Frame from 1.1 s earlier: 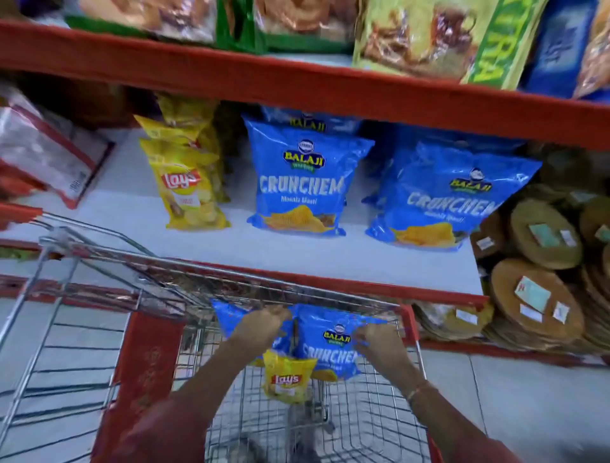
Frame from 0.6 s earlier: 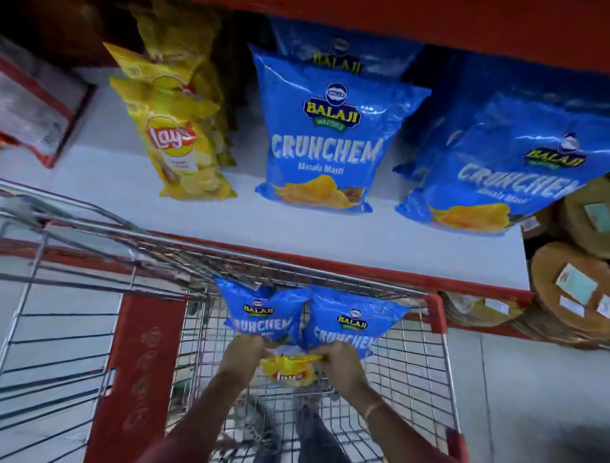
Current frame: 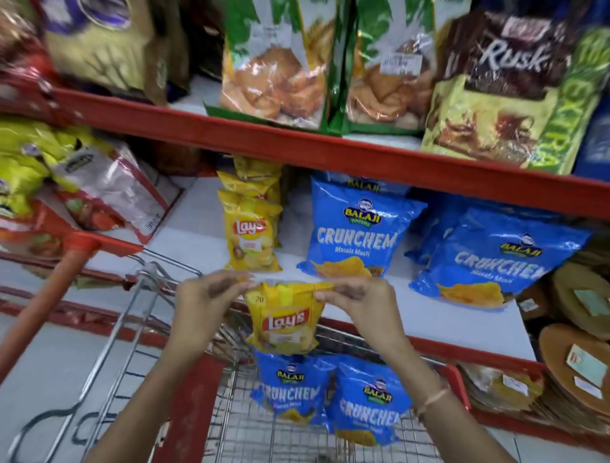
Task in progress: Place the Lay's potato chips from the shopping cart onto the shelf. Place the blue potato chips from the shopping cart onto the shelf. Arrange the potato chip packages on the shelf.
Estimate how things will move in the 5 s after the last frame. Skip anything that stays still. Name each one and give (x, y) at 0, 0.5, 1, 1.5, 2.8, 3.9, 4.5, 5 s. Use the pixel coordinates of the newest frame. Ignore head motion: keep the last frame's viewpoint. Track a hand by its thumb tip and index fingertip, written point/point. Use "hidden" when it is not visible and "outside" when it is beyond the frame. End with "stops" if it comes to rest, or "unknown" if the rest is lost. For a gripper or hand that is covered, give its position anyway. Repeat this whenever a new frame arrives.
yellow Lay's chips bag: (285, 318) (270, 261) stops
blue Balaji Crunchem chips bag: (291, 386) (291, 386) (291, 386) (284, 392) (385, 287) stops
blue Balaji Crunchem chips bag: (371, 401) (371, 401) (371, 401) (371, 401) (371, 401) (377, 418) (437, 387) (560, 306)
left hand: (254, 288)/(256, 283) (247, 225)/(246, 223) (258, 342)/(255, 334) (245, 366)/(255, 361) (344, 239)/(345, 234) (334, 409)/(343, 399) (380, 346)/(390, 334) (505, 260)/(502, 256)
right hand: (317, 299)/(319, 291) (296, 236)/(300, 228) (315, 333)/(313, 330) (334, 376)/(329, 375) (453, 251)/(454, 245) (423, 406)/(420, 399) (512, 375)/(496, 374) outside

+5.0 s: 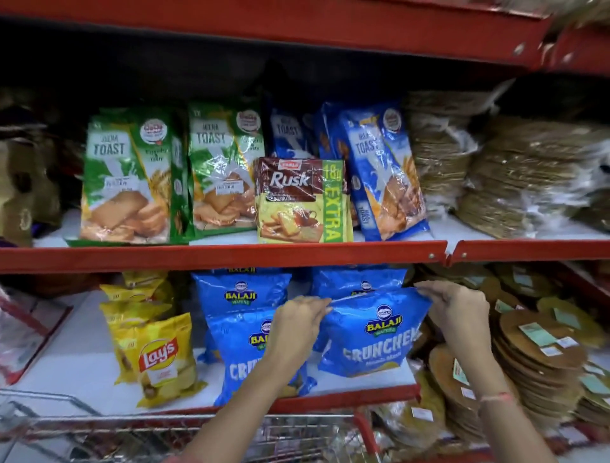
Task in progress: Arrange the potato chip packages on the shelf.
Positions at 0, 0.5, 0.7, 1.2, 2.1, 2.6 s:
yellow Lay's chips bag: (162, 360) (162, 360) (149, 362) (101, 364) stops
blue Balaji Crunchem chips bag: (255, 355) (255, 355) (255, 355) (255, 355) (263, 355) (233, 357)
left hand: (327, 309)/(327, 305) (297, 313)/(296, 297) (200, 312)/(198, 304) (72, 357)/(88, 335) (208, 311)/(215, 305) (190, 319)/(188, 300)
right hand: (429, 296)/(418, 290) (351, 298)/(354, 286) (248, 300)/(254, 291) (176, 314)/(174, 313) (286, 312)/(291, 303) (258, 313)/(264, 294)

